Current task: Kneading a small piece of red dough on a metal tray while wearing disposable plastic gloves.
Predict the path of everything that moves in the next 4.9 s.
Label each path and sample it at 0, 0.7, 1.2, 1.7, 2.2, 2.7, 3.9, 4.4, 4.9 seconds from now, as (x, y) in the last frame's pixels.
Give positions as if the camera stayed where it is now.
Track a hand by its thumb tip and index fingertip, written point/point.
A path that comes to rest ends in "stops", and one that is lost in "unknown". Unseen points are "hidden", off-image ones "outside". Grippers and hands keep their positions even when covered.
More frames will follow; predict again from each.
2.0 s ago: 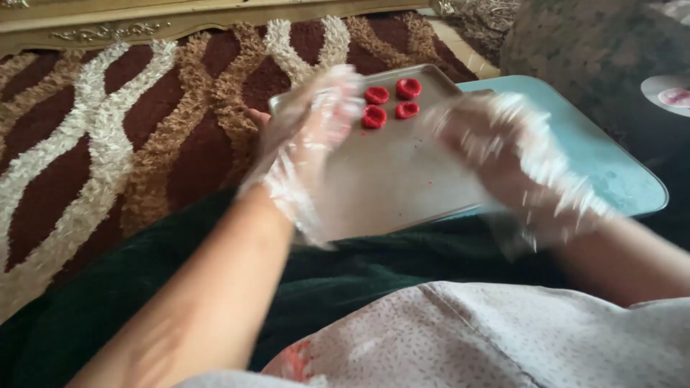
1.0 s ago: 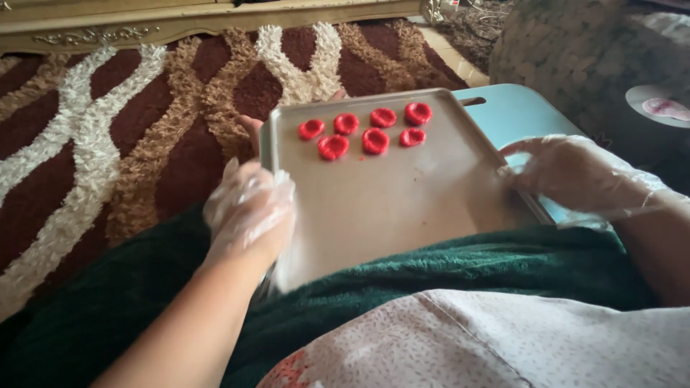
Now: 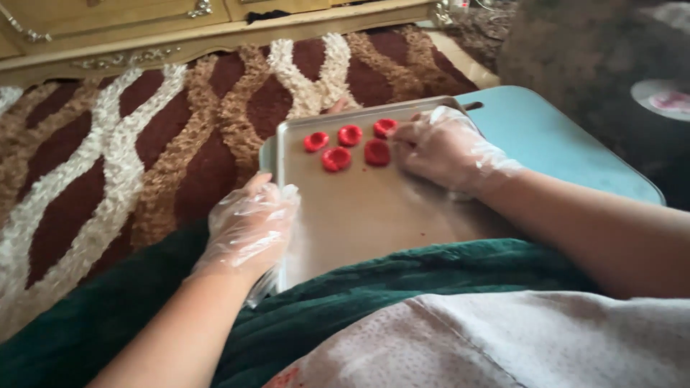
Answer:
red dough: (373, 147) (373, 147) (373, 147) (373, 147) (373, 147) (373, 147) (372, 146) (362, 138) (391, 132)
left hand: (302, 191)/(295, 184) (292, 214)/(279, 204) (310, 203)/(293, 183) (312, 206)/(295, 184) (290, 202)/(278, 217) (275, 218)/(275, 228) (358, 147)/(348, 148) (355, 140)/(344, 141) (358, 138)/(348, 149)
right hand: (394, 148)/(395, 148) (393, 146)/(394, 147) (403, 150)/(408, 153) (403, 153)/(401, 151) (398, 152)/(399, 154) (396, 149)/(396, 153) (360, 160)/(367, 142) (366, 160)/(361, 159) (408, 132)/(419, 120)

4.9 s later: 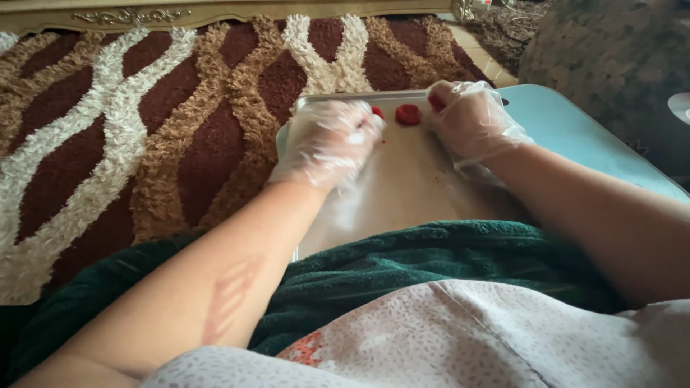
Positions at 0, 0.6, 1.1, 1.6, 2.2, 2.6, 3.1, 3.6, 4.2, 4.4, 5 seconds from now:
red dough: (408, 114) (377, 115) (371, 115) (391, 130) (417, 150) (428, 121) (433, 186) (444, 196) hidden hidden hidden
left hand: (375, 118)/(362, 130) (386, 130)/(380, 119) (369, 125)/(356, 105) (348, 122)/(343, 124) (346, 135)/(343, 143) (427, 92)/(419, 108) (430, 79)/(444, 121) (443, 69)/(441, 102) (444, 192)/(432, 200) (429, 167)/(424, 173) (371, 153)/(374, 146)
right hand: (423, 117)/(434, 106) (391, 116)/(394, 107) (382, 100)/(377, 92) (354, 121)/(362, 114) (405, 122)/(409, 141) (455, 83)/(426, 128) (425, 98)/(417, 87) (444, 99)/(440, 75) (416, 147)/(405, 144) (413, 139)/(409, 141) (403, 201)/(408, 185)

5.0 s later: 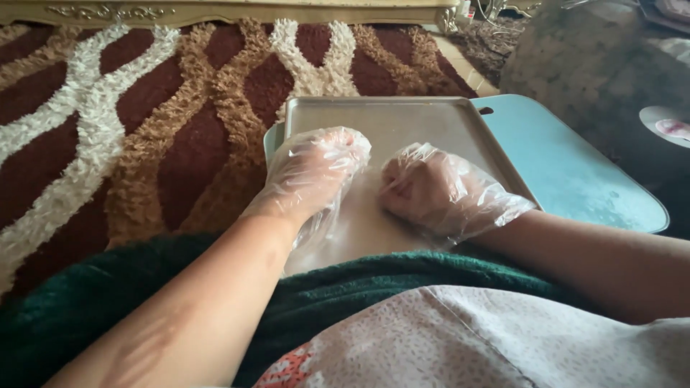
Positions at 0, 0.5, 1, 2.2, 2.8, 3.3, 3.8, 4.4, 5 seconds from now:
red dough: hidden (406, 166) (424, 190) (397, 167) stops
left hand: (358, 155)/(361, 148) (363, 153)/(366, 149) (366, 161)/(363, 151) (369, 160)/(373, 156) (363, 161)/(372, 151) (366, 160)/(372, 149) stops
right hand: (389, 204)/(395, 188) (394, 159)/(395, 156) (414, 163)/(431, 173) (385, 184)/(408, 174) (382, 190)/(398, 183) (385, 185)/(394, 179) stops

